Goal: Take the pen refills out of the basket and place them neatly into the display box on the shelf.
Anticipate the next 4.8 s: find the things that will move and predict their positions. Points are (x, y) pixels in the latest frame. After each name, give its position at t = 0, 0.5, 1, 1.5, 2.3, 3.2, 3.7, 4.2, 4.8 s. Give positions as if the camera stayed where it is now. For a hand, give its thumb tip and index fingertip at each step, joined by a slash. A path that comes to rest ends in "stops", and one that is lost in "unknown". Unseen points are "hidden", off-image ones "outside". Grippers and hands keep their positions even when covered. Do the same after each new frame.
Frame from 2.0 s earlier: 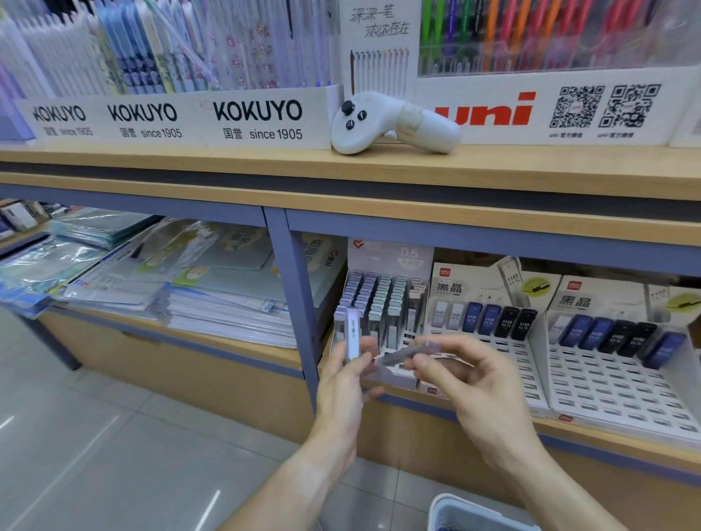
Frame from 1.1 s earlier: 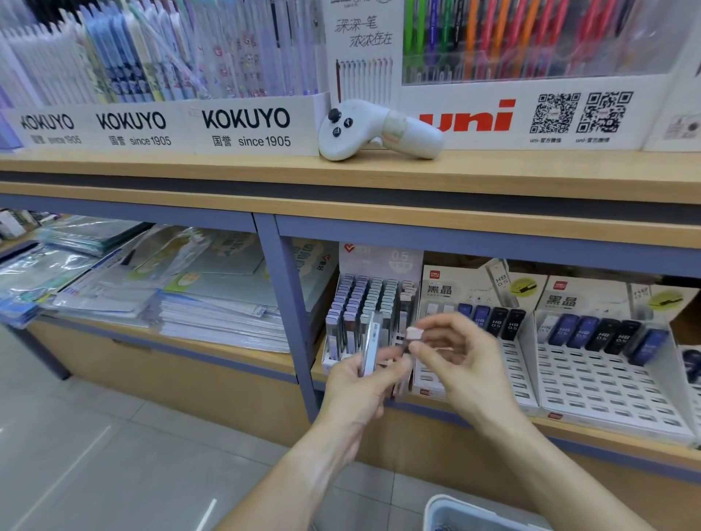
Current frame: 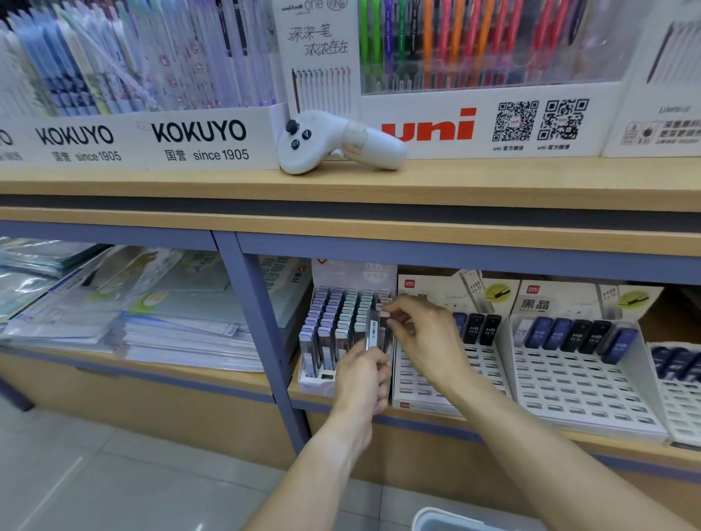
mint-capped clear refill tube: (372, 332) (382, 374) (370, 402) (378, 349) (365, 347) (360, 352) stops
left hand: (384, 361)/(380, 342) (377, 360)/(402, 374) (371, 389)/(373, 385) (344, 377)/(340, 356) (356, 381)/(354, 345) (448, 494)/(454, 472) outside outside outside
right hand: (392, 322)/(384, 311) (388, 334)/(386, 312) (381, 409)/(381, 402) (385, 338)/(395, 321) (369, 336)/(371, 323) (472, 518)/(472, 504) outside outside outside

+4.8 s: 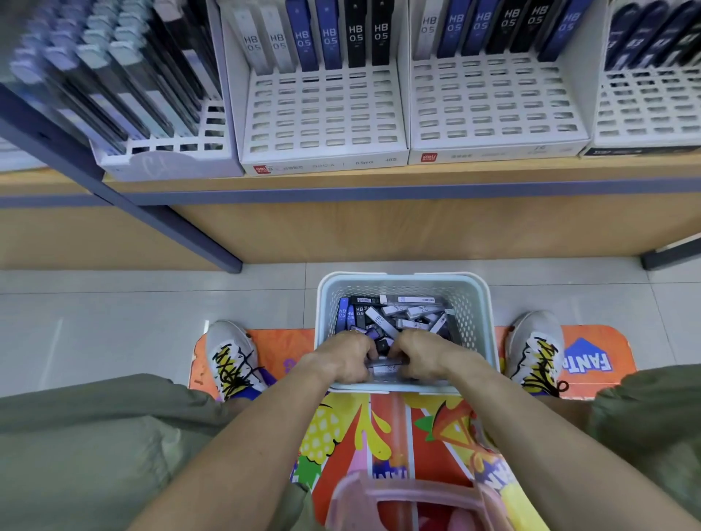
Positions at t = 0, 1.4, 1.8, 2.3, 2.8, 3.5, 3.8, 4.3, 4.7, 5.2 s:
purple-capped clear refill tube: hidden hidden (395, 346) (384, 282) (276, 179) (152, 98) (130, 120) (59, 74) (53, 92) (74, 95)
white HB refill case: hidden hidden hidden (367, 288) (227, 201) (44, 141) (54, 157) (41, 187) (41, 174) (47, 173)
white HB refill case: hidden hidden hidden hidden (261, 245) (164, 224) (126, 216) (69, 203) (79, 199) (83, 197)
left hand: (370, 376)/(374, 357) (377, 365)/(368, 337) (371, 356)/(358, 321) (388, 289)/(395, 291) (252, 176)/(281, 163) (129, 125)/(133, 148) (141, 162)/(118, 165) (60, 165)/(88, 166) (54, 172)/(104, 170) (60, 164)/(111, 167)
right hand: (402, 370)/(397, 366) (393, 367)/(380, 362) (401, 357)/(388, 344) (383, 303)/(366, 293) (277, 211)/(229, 193) (134, 100)/(145, 102) (91, 63)/outside (43, 35)/outside (52, 75)/outside (70, 71)/(39, 38)

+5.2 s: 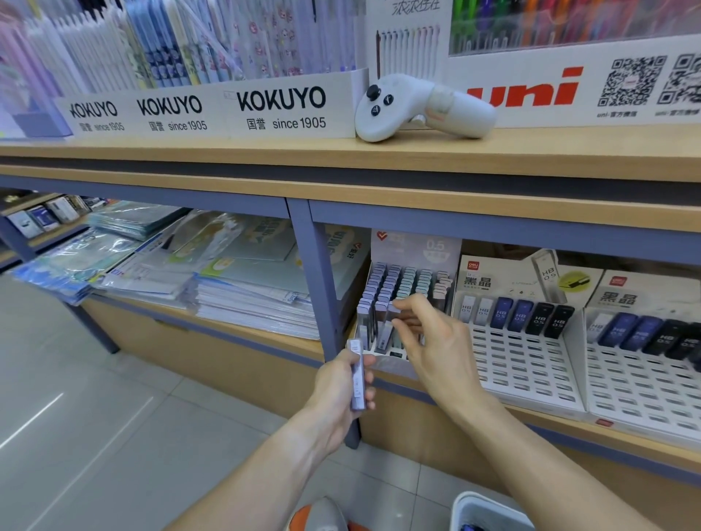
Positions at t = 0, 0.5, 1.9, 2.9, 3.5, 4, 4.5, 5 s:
white HB refill case: (352, 361) (356, 354) (498, 327) (466, 306) (465, 313) stops
white HB refill case: (357, 378) (363, 374) (461, 370) (459, 365) (461, 360) (509, 307) (492, 312) (484, 314)
left hand: (355, 356)/(379, 365) (368, 351)/(384, 360) (467, 348)/(491, 360) (463, 362)/(461, 356) (466, 366)/(458, 350) (464, 357)/(466, 334) (460, 391)/(488, 370) (452, 400)/(483, 372)
right hand: (397, 321)/(398, 309) (392, 337)/(383, 305) (521, 314)/(527, 298) (476, 298)/(468, 285) (494, 315)/(483, 300) (525, 303)/(537, 290) (504, 308)/(499, 297) (497, 316)/(486, 300)

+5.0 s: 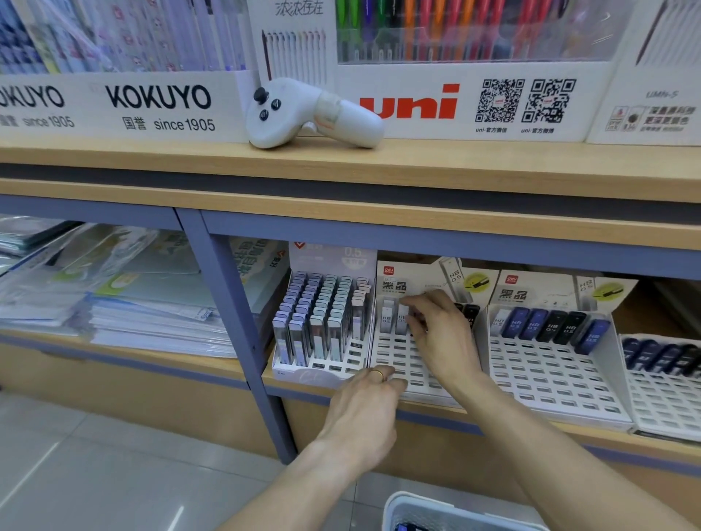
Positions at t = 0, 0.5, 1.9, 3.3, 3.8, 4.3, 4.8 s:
pink-capped clear refill tube: hidden hidden hidden outside (421, 381) (356, 381) (360, 318)
white HB refill case: hidden hidden hidden outside (365, 363) (328, 366) hidden
blue HB refill case: hidden hidden hidden (440, 523) (349, 391) (313, 395) (313, 389)
mint-capped clear refill tube: hidden hidden hidden (452, 506) (354, 353) (316, 360) (316, 351)
left hand: (372, 407)/(401, 375) (421, 418)/(440, 382) outside outside (393, 387)/(385, 400) (367, 398)/(354, 410) (332, 388)/(332, 382)
right hand: (414, 318)/(404, 304) (474, 414)/(478, 388) outside (492, 526)/(475, 489) (423, 361)/(398, 362) (357, 360)/(368, 323) (366, 310)/(371, 292)

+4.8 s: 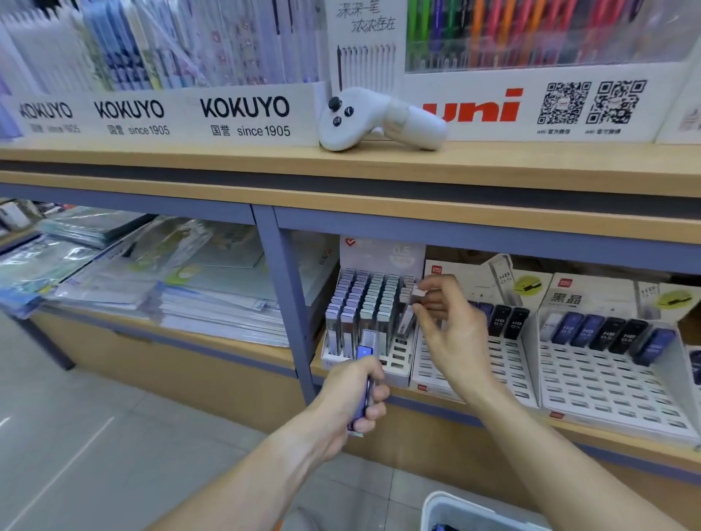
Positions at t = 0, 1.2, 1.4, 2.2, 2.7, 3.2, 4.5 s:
white HB refill case: hidden (446, 349) (462, 336) (478, 366) (455, 319) (437, 319) (434, 322)
blue HB refill case: (364, 378) (390, 360) (396, 348) (405, 355) (419, 377) (416, 365) (481, 315)
mint-capped clear refill tube: (367, 342) (399, 328) (400, 318) (408, 327) (420, 360) (411, 366) (434, 374)
left hand: (383, 377)/(382, 372) (444, 367)/(433, 358) (457, 358)/(441, 342) (466, 354)/(451, 350) (429, 355)/(441, 359) (422, 350)/(442, 358) (436, 359)/(464, 364)
right hand: (416, 306)/(423, 288) (463, 344)/(466, 323) (492, 332)/(492, 310) (476, 373)/(479, 356) (459, 310)/(469, 299) (440, 314)/(443, 301) (496, 311)/(502, 300)

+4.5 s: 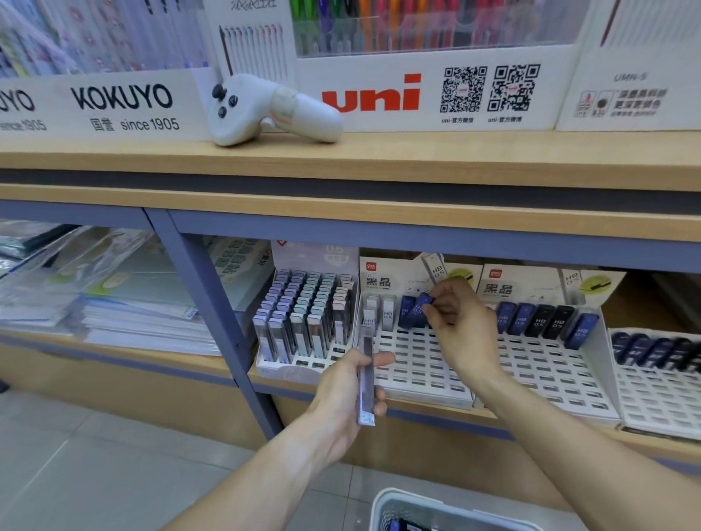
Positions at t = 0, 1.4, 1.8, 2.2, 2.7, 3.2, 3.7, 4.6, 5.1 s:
mint-capped clear refill tube: (366, 376) (401, 352) (384, 358) (311, 335) (302, 340) stops
left hand: (368, 360)/(395, 364) (399, 368)/(392, 344) (378, 373)/(376, 353) (289, 378)/(284, 351) (293, 388)/(294, 345) (296, 386)/(289, 349) (304, 375)/(296, 350) outside outside
right hand: (429, 306)/(433, 295) (406, 350)/(413, 325) (389, 335)/(396, 310) (317, 328)/(323, 311) (304, 333)/(306, 317) (305, 347)/(290, 318) (320, 374)/(306, 320) outside outside

